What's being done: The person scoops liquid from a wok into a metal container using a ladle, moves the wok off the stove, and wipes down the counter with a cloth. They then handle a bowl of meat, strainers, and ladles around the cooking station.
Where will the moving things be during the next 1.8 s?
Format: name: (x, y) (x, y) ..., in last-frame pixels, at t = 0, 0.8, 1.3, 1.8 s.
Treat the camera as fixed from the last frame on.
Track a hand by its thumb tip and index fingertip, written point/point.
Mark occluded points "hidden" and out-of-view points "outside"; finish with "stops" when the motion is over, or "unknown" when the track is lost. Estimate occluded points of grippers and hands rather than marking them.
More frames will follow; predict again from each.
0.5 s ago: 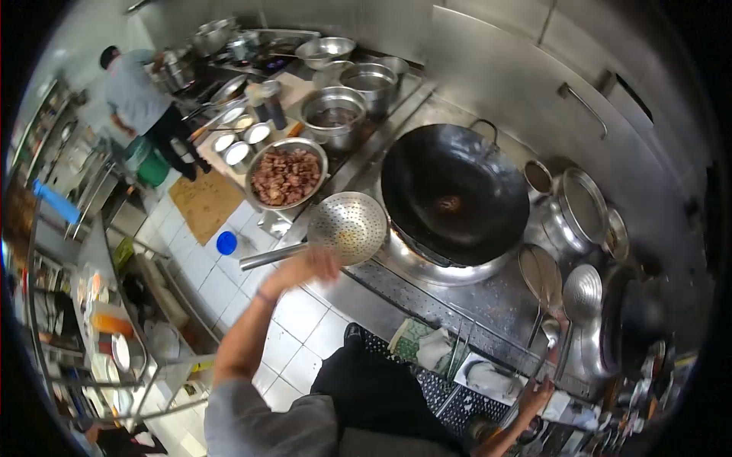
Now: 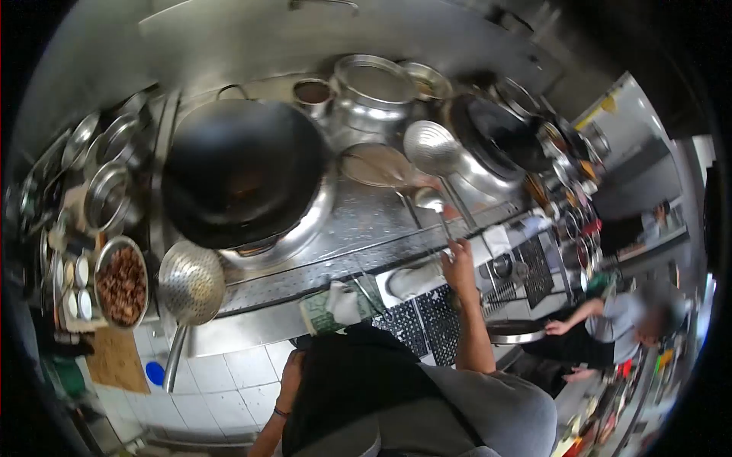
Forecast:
long-handled steel ladle: (440, 222) (458, 219) stops
left hand: (306, 361)/(307, 352) (344, 289)/(344, 286) unknown
right hand: (444, 254)/(450, 241) (463, 285)/(469, 273) (477, 285)/(484, 287) (469, 277)/(476, 278)

